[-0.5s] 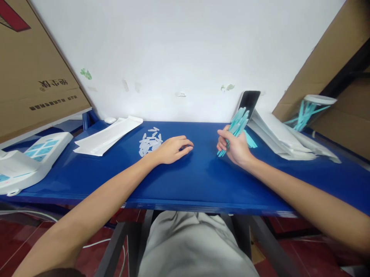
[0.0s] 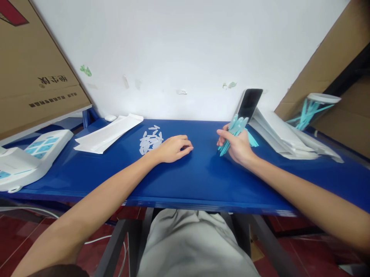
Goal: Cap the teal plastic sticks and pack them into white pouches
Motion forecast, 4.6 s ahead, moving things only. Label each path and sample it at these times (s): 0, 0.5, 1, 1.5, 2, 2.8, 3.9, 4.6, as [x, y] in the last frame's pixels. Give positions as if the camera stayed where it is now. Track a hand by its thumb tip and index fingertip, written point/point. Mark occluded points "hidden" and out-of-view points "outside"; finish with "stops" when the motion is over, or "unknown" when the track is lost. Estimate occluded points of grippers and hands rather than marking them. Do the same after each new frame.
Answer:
bunch of teal plastic sticks: [233, 132] [230, 133] [232, 133] [237, 130] [237, 128] [233, 131] [230, 133] [217, 143]
white pouch: [110, 133] [110, 133] [110, 133] [110, 133] [110, 134] [113, 131] [181, 159] [180, 160]
left hand: [193, 148]/[191, 152] [193, 148]/[191, 151] [192, 148]/[191, 152] [158, 121]/[159, 118] [138, 129]/[127, 118] [141, 121]/[121, 113] [199, 154]/[197, 135] [200, 156]/[202, 137]
right hand: [216, 130]/[224, 133] [212, 134]/[221, 137] [214, 132]/[224, 134] [219, 125]/[228, 132] [219, 127]/[235, 133] [215, 129]/[226, 136] [212, 135]/[221, 138] [222, 148]/[223, 151]

